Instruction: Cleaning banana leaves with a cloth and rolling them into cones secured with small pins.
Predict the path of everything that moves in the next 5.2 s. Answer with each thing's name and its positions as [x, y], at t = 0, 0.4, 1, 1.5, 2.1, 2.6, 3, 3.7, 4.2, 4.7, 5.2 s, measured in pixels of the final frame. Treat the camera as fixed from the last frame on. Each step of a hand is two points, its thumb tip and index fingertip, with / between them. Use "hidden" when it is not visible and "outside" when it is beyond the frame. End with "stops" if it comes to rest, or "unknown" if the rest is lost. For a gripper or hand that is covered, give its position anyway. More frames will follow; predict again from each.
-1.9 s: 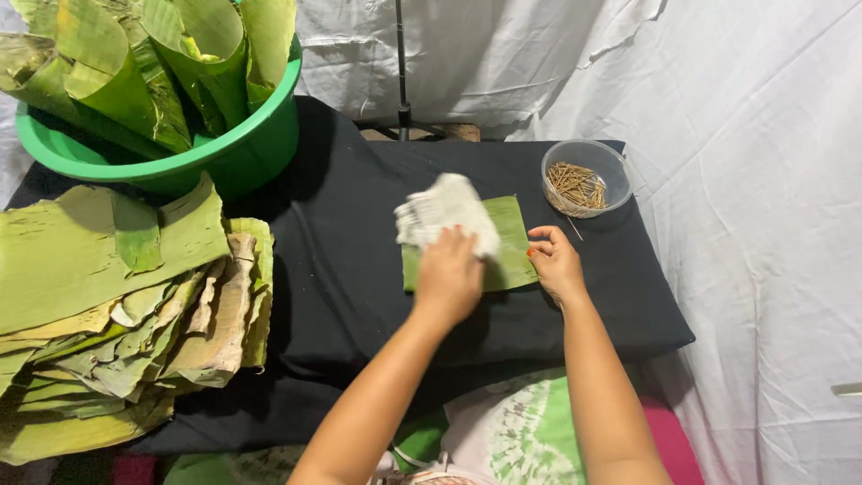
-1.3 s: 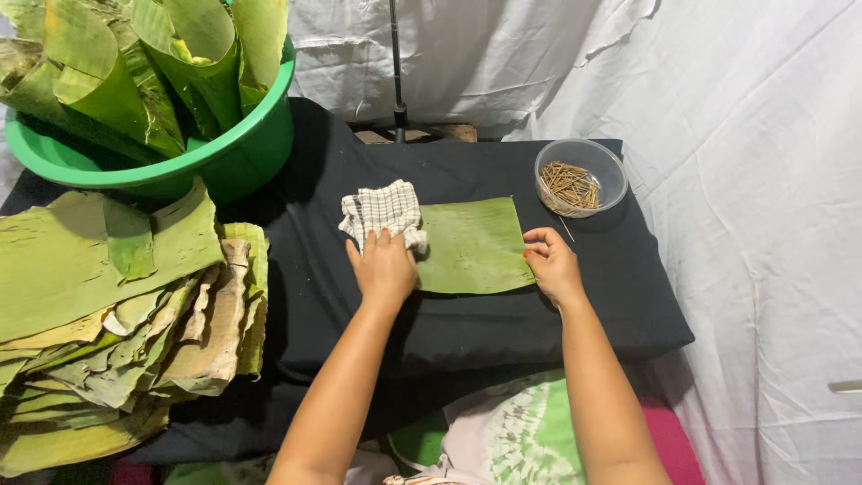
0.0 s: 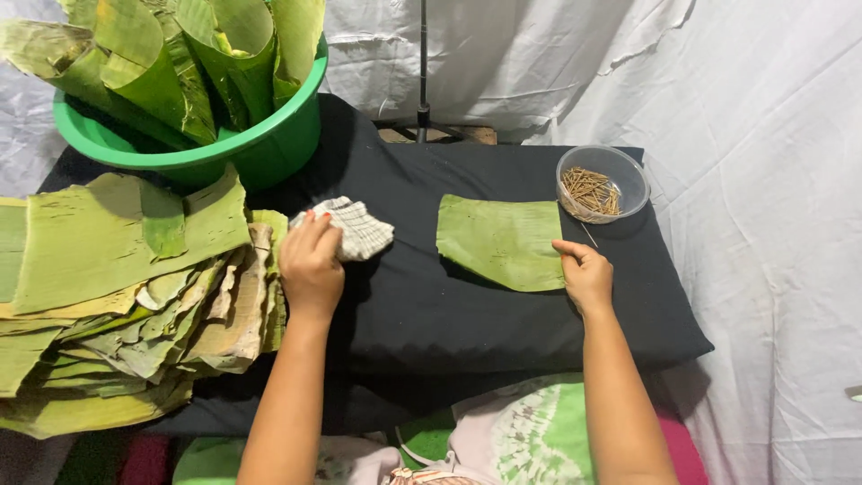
white checkered cloth: [347, 229] [339, 249] [339, 249] [339, 249] [339, 249] [339, 249] [339, 249] [349, 244] [359, 231] [433, 258] [444, 245]
rectangular banana leaf piece: [501, 242] [502, 245] [499, 254] [486, 251] [470, 252] [472, 246] [470, 247] [481, 251] stops
left hand: [333, 237]/[346, 238] [394, 284]/[405, 250] [429, 260]/[435, 250] [409, 239]/[416, 230] [410, 228]/[410, 217] [412, 229]/[415, 205] [412, 231]/[411, 209] [361, 307]/[366, 269] [348, 255]/[348, 235] [470, 307]/[446, 262] [476, 294]/[475, 257]
right hand: [566, 262]/[553, 246] [563, 264]/[551, 249] [562, 286]/[553, 269] [558, 254]/[559, 257] [531, 229]/[534, 226] [530, 228]/[527, 219] [528, 257]/[529, 237] [534, 263]/[519, 252] stops

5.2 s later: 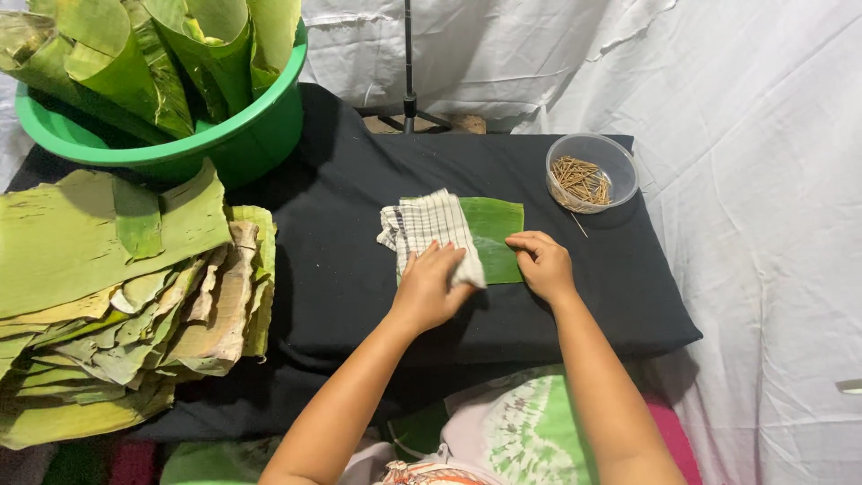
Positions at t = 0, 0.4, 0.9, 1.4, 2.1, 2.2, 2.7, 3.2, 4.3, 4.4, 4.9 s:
white checkered cloth: [431, 238] [436, 241] [409, 230] [385, 235] [472, 249] [465, 246] [410, 228] [408, 230] [411, 230] [408, 230] [390, 233]
left hand: [464, 287]/[462, 250] [495, 271]/[479, 236] [467, 250]/[447, 218] [422, 244]/[417, 226] [515, 280]/[506, 241] [511, 276]/[499, 239] [444, 251]/[437, 223] [417, 241]/[407, 213] [457, 252]/[448, 223] [454, 252]/[445, 223] [402, 226]/[396, 219]
right hand: [521, 256]/[507, 245] [523, 255]/[509, 245] [524, 256]/[509, 245] [528, 257]/[511, 245] [531, 259]/[513, 245] [530, 258]/[514, 246] [533, 254]/[537, 238] [530, 253]/[532, 237] [532, 255]/[527, 242] stops

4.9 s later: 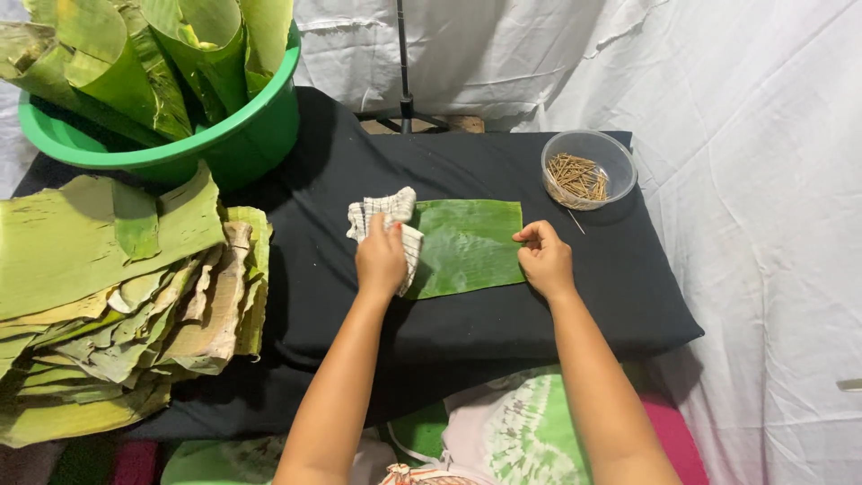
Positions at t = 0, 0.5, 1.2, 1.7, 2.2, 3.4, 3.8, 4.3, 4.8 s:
white checkered cloth: [387, 233] [467, 271] [416, 230] [412, 243] [469, 261] [437, 231] [458, 255] [456, 248] [501, 233]
left hand: [397, 226]/[392, 219] [494, 284]/[482, 253] [450, 246]/[441, 218] [406, 237]/[403, 220] [504, 293]/[492, 253] [428, 232]/[425, 213] [417, 264]/[415, 238] [404, 267]/[401, 244] [403, 268]/[400, 244]
right hand: [526, 252]/[522, 240] [527, 252]/[522, 239] [526, 253]/[523, 240] [527, 252]/[521, 240] [526, 254]/[525, 244] [526, 254]/[525, 248] [515, 248]/[515, 240] [425, 266]/[438, 236] [484, 248]/[485, 227]

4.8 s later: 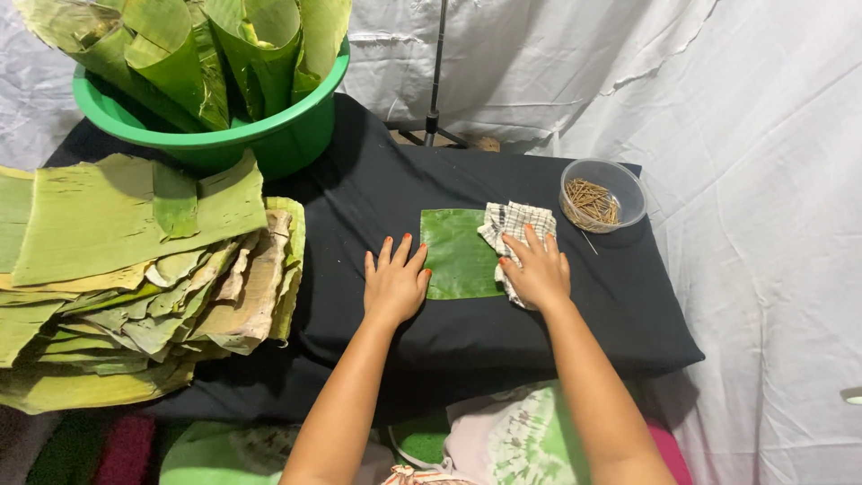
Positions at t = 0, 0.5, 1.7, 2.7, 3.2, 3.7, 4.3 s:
white checkered cloth: [520, 247] [547, 233] [530, 243] [489, 248] [532, 243] [485, 264] [517, 244]
right hand: [504, 260]/[505, 239] [550, 242]/[548, 223] [512, 242]/[510, 225] [467, 253]/[471, 226] [528, 232]/[528, 224] [456, 266]/[450, 248] [486, 241]/[481, 221]

